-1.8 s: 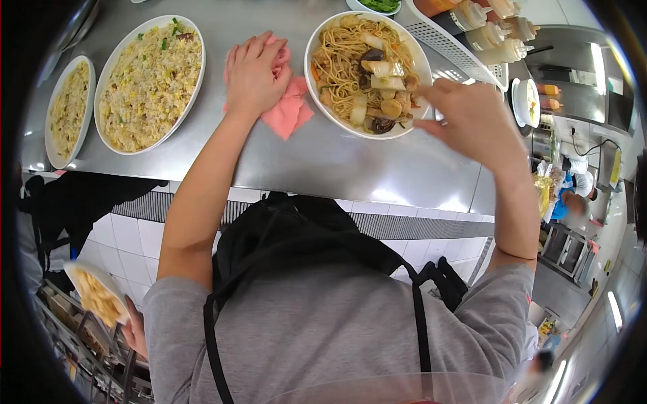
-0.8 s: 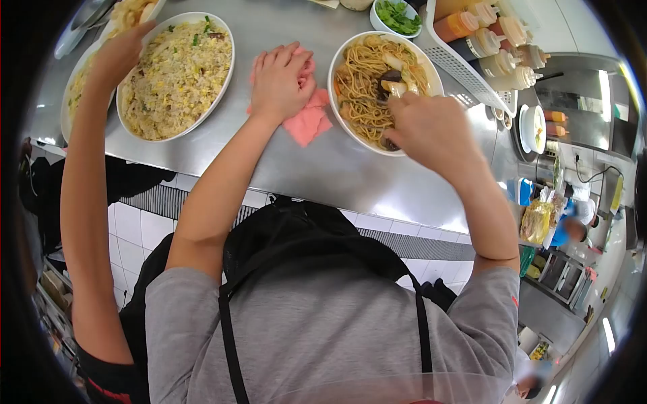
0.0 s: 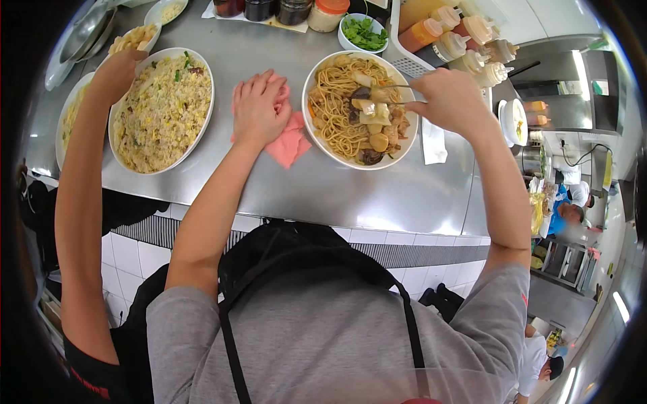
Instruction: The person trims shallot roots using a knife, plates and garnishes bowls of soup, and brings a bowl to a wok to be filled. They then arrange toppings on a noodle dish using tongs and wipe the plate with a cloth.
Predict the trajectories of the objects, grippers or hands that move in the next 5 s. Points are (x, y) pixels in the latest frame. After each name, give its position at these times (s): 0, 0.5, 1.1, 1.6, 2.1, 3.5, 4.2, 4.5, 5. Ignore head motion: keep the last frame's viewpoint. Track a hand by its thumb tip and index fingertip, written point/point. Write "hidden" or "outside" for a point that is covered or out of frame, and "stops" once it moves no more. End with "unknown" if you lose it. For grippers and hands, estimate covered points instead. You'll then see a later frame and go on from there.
metal tongs: (402, 94) (403, 85) (403, 74) (387, 68) (431, 125) (421, 102) (392, 64) (411, 90) hidden
left hand: (283, 97)/(283, 77) (282, 97)/(281, 77) (283, 94)/(283, 74) (305, 97)/(302, 86) (305, 99)/(303, 88) (301, 100)/(294, 93) (303, 101)/(298, 93) stops
right hand: (415, 99)/(427, 89) (349, 95)/(362, 85) (416, 87)/(424, 76) (400, 73)/(407, 65) (443, 127)/(449, 116) (437, 101)/(444, 91) (405, 64)/(405, 61) (422, 98)/(428, 91) (418, 80)/(417, 79)

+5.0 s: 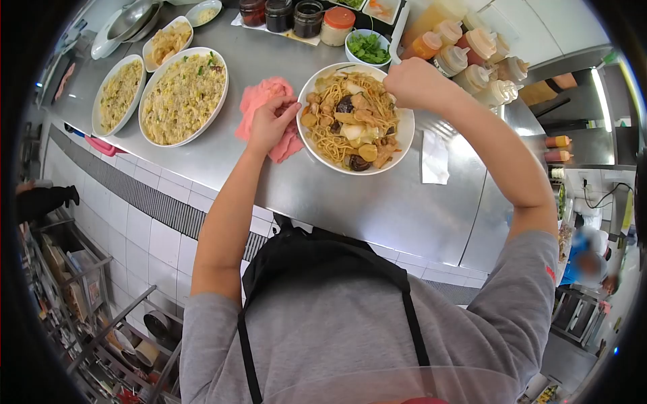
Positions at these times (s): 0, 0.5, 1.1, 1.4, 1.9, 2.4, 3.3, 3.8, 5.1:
metal tongs: hidden hidden (398, 112) (402, 99) (380, 153) (390, 151) (340, 63) (361, 67) (275, 101)
pink cloth: (264, 112) (264, 112) (264, 112) (264, 112) (264, 112) (264, 112) (264, 112) (264, 112) (244, 99)
left hand: (298, 103)/(297, 98) (299, 103)/(297, 97) (298, 103)/(297, 98) (298, 103)/(297, 98) (298, 103)/(297, 99) (298, 104)/(297, 100) (298, 104)/(296, 99) (297, 103)/(298, 99) (243, 75)/(254, 72)
right hand: (405, 88)/(405, 87) (420, 129)/(426, 112) (413, 111)/(423, 99) (416, 101)/(431, 86) (399, 155)/(409, 142) (403, 156)/(418, 140) (359, 62)/(369, 53) (380, 64)/(386, 58) (287, 119)/(293, 132)

